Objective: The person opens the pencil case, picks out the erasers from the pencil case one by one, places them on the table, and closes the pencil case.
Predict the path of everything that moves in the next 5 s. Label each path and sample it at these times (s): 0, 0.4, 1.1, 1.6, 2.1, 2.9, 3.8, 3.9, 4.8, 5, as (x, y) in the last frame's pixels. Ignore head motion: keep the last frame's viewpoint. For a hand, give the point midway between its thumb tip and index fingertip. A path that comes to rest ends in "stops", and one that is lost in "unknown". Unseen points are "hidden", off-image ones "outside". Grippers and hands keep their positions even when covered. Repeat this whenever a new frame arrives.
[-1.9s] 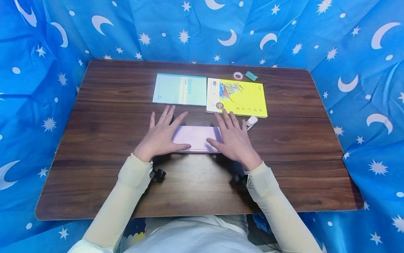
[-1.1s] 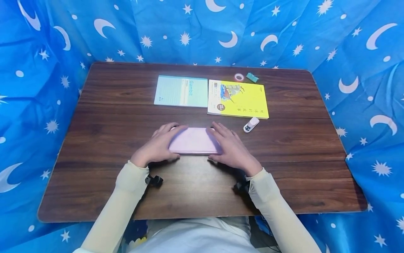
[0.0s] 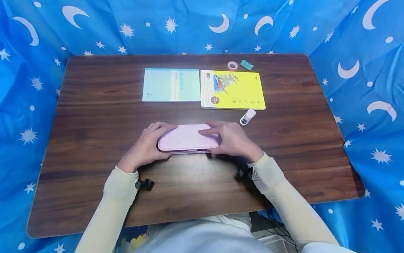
white rectangular eraser: hidden hidden (210, 132) (211, 133) (225, 131) (249, 131) stops
left hand: (177, 141) (171, 136) (167, 135) stops
right hand: (207, 141) (210, 129) (221, 113) (217, 134) (231, 132) (255, 132) (226, 132) (218, 132) (206, 133) (214, 132)

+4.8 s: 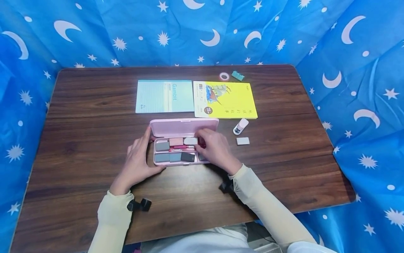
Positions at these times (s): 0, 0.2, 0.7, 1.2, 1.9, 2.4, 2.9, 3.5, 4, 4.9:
white rounded eraser: (191, 141) (198, 141) (225, 141) stops
pink eraser: (176, 142) (176, 142) (176, 142) (176, 142) (176, 142) (175, 142) (197, 145) (241, 150) stops
right hand: (200, 142) (208, 141) (234, 141) (233, 142) (188, 144) (186, 143) (207, 145) (249, 151) (251, 152) (184, 147)

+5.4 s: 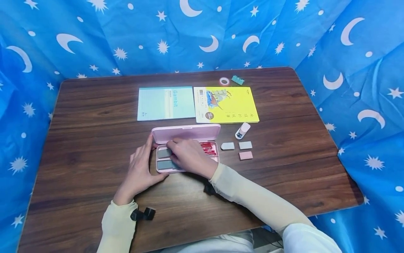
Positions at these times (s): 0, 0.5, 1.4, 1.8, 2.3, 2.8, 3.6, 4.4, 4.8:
gray eraser: (164, 153) (173, 150) (227, 156) stops
pale green eraser: (208, 162) (208, 162) (208, 162) (208, 162) (208, 162) (208, 162) (208, 163) (248, 164) (248, 164)
right hand: (174, 152) (184, 151) (236, 157) (237, 157) (224, 157) (215, 161) (215, 162) (257, 160) (257, 162)

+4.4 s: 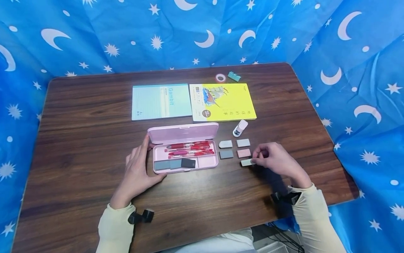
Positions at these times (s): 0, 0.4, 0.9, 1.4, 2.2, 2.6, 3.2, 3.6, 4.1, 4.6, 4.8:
black eraser: (188, 163) (188, 163) (188, 163) (188, 163) (187, 164) (212, 157) (228, 164) stops
right hand: (256, 159) (255, 160) (231, 154) (197, 162) (195, 163) (220, 155) (237, 160) (236, 159) (194, 162) (185, 164) (183, 164)

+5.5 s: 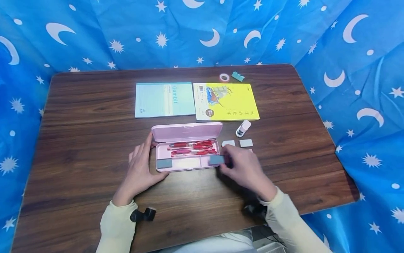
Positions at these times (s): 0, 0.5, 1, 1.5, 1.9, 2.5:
blue-gray eraser: (217, 160) (251, 170) stops
right hand: (224, 161) (260, 171) (259, 169) (196, 165) (177, 165) (172, 163)

